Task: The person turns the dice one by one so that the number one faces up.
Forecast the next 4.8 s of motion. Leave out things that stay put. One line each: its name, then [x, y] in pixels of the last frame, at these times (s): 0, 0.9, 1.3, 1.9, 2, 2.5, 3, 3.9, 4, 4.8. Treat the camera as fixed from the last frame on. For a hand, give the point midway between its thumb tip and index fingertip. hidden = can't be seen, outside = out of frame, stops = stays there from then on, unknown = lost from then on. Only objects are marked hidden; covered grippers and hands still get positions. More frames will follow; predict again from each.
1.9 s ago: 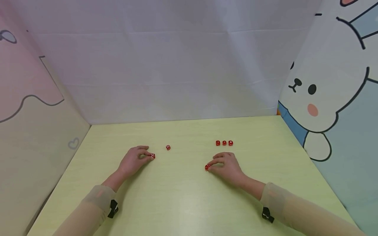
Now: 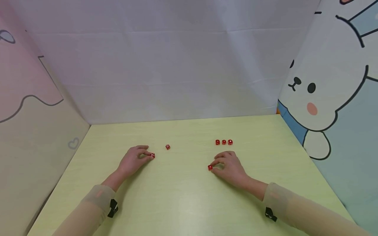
small red die: [210, 168] [226, 161] [236, 154] [240, 145] [239, 144] [236, 141] stops
right hand: [211, 169] [226, 163] [237, 156] [240, 146] [240, 145] [236, 142] [237, 142] [238, 142] [239, 141] [238, 147]

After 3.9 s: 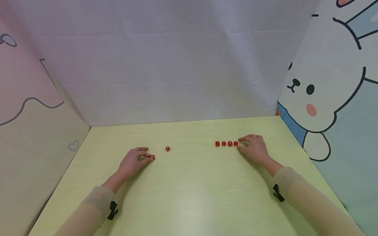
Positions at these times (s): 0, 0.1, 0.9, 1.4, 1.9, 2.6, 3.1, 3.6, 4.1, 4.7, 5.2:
small red die: [168, 149] [168, 149] [168, 149] [168, 149] [168, 149] [168, 149] [167, 148] [168, 148] [168, 148] [169, 147] [182, 145]
right hand: [238, 144] [239, 143] [238, 149] [226, 157] [197, 158] [175, 151] [167, 148] [168, 148] [168, 148] [169, 147] [183, 146]

